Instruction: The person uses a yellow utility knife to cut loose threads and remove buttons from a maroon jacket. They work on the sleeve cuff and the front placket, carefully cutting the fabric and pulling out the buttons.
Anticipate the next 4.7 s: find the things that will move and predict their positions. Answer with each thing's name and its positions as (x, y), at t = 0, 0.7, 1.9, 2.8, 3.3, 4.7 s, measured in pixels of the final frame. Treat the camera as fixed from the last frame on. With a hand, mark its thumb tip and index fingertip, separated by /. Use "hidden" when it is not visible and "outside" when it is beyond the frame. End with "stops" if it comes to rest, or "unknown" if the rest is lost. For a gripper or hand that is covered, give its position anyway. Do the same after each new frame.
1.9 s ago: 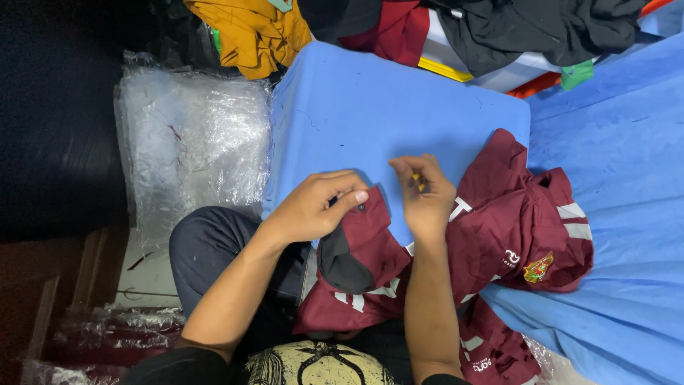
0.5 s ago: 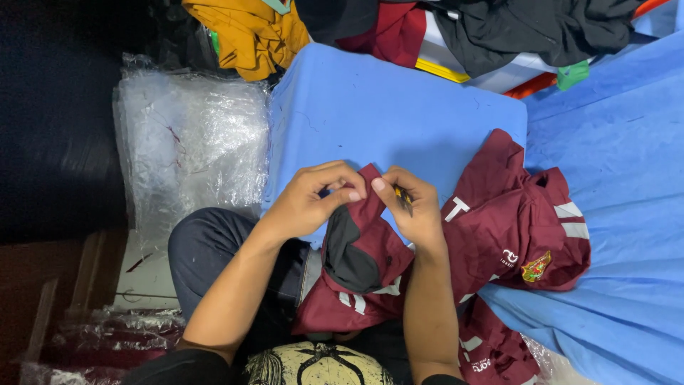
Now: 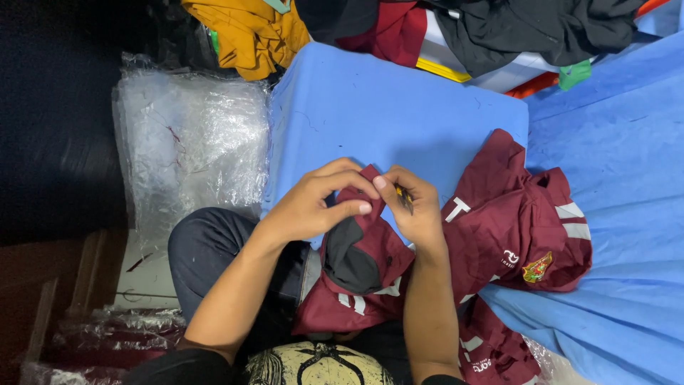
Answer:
yellow thread snips: (404, 197) (405, 195) (409, 189) (386, 202) (386, 193) (384, 194)
small black button: hidden (388, 260) (388, 260) (388, 260) hidden (253, 187)
left hand: (369, 206)/(374, 194) (367, 191)/(363, 190) (356, 175)/(352, 183) (307, 146)/(296, 139) (392, 262)/(386, 261) (244, 177)/(249, 181)
right hand: (378, 179)/(378, 197) (381, 176)/(381, 196) (388, 168)/(389, 192) (352, 204)/(370, 209) (355, 190)/(361, 194) (356, 188)/(362, 196)

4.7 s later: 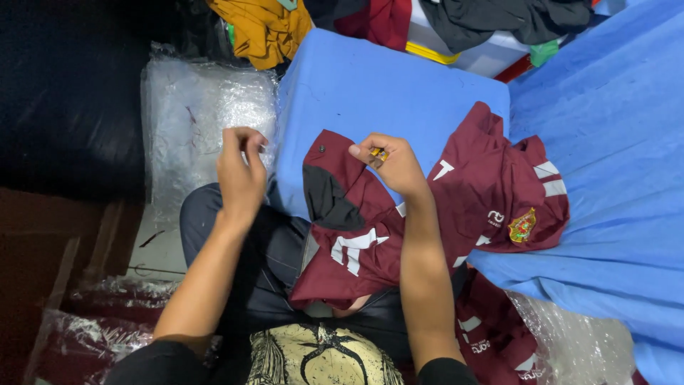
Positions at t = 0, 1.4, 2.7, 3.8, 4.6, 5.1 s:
maroon jacket: (444, 214) (438, 195) (440, 198) (438, 203) (431, 204) (434, 209)
yellow thread snips: (377, 155) (407, 145) (407, 148) (397, 154) (431, 218) (451, 161)
small black button: (260, 147) (241, 129) stops
left hand: (252, 136)/(256, 140) (331, 122)/(328, 101) (332, 127)/(345, 110) (334, 143)/(348, 130) (302, 107)/(311, 131) (275, 112)/(289, 123)
right hand: (352, 150)/(358, 157) (386, 124)/(385, 126) (391, 133)/(381, 131) (365, 149)/(366, 144) (400, 219)/(406, 217) (425, 138)/(416, 148)

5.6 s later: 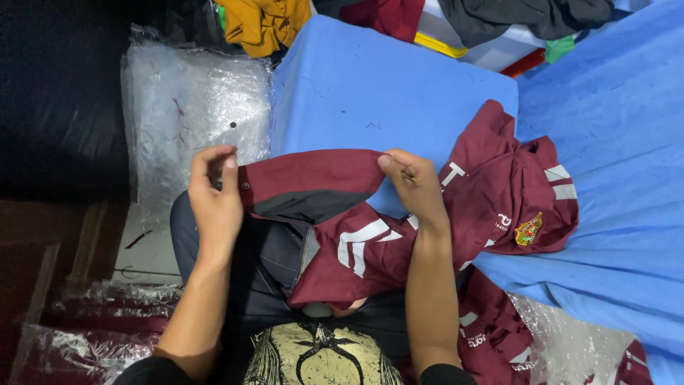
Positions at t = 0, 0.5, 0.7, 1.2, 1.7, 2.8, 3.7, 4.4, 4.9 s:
yellow thread snips: (408, 174) (441, 171) (418, 175) (403, 177) (419, 169) (421, 156) (472, 162) (392, 191) (365, 231)
left hand: (229, 161)/(229, 149) (389, 156)/(392, 145) (365, 116)/(368, 114) (374, 130)/(376, 130) (375, 126)/(371, 151) (308, 138)/(318, 133) (336, 114)/(346, 111) (374, 149)/(366, 161) (359, 128)/(358, 154)
right hand: (377, 157)/(371, 168) (415, 145)/(406, 163) (382, 162)/(377, 157) (382, 166)/(376, 164) (378, 158)/(380, 153) (401, 143)/(393, 149) (464, 140)/(451, 139) (353, 189)/(380, 177) (362, 205)/(353, 213)

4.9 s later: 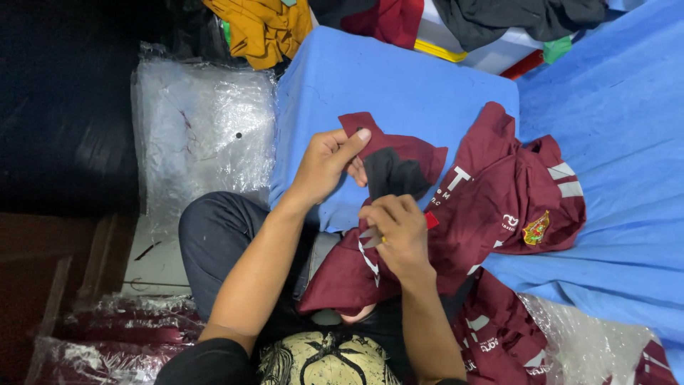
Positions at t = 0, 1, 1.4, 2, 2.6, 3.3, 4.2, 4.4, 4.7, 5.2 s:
maroon jacket: (451, 216) (446, 243) (440, 242) (453, 236) (454, 210) (463, 204) (460, 194) (460, 191) (458, 186) (455, 184)
yellow thread snips: (375, 234) (383, 221) (387, 198) (417, 187) (424, 175) (416, 181) (417, 170) (418, 163) (416, 167) (409, 167)
left hand: (366, 133)/(366, 158) (375, 158)/(368, 190) (367, 144)/(368, 185) (404, 221)/(406, 172) (387, 173)/(392, 162) (384, 167)/(388, 163) (378, 163)/(386, 158) (376, 163)/(387, 158) (370, 157)/(385, 158) (373, 158)/(381, 155)
right hand: (371, 209)/(362, 216) (368, 194)/(370, 193) (372, 188)/(375, 186) (394, 174)/(391, 176) (400, 165)/(399, 164) (392, 167)/(394, 163) (407, 175)/(406, 148) (411, 169)/(405, 149) (408, 171)/(405, 155) (409, 164)/(397, 157)

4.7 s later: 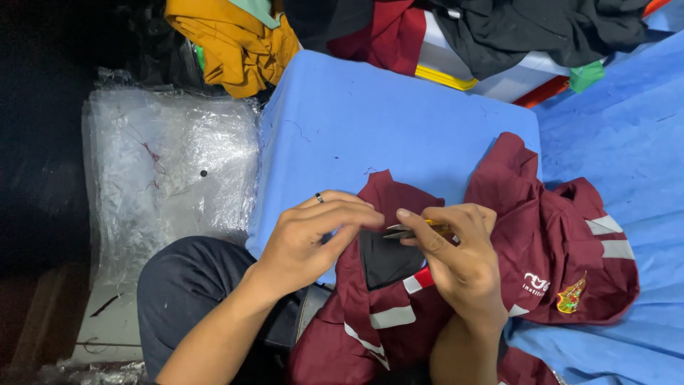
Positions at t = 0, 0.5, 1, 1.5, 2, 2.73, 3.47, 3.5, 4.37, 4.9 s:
yellow thread snips: (419, 228) (410, 229) (406, 226) stops
right hand: (410, 230)/(404, 215) (410, 223)/(395, 217) (416, 222)/(388, 212) (401, 222)/(385, 213) (410, 221)/(385, 215) (404, 217)/(389, 212) (408, 217)/(386, 215) (407, 217)/(386, 215) (411, 214)/(381, 211) (409, 215)/(380, 213)

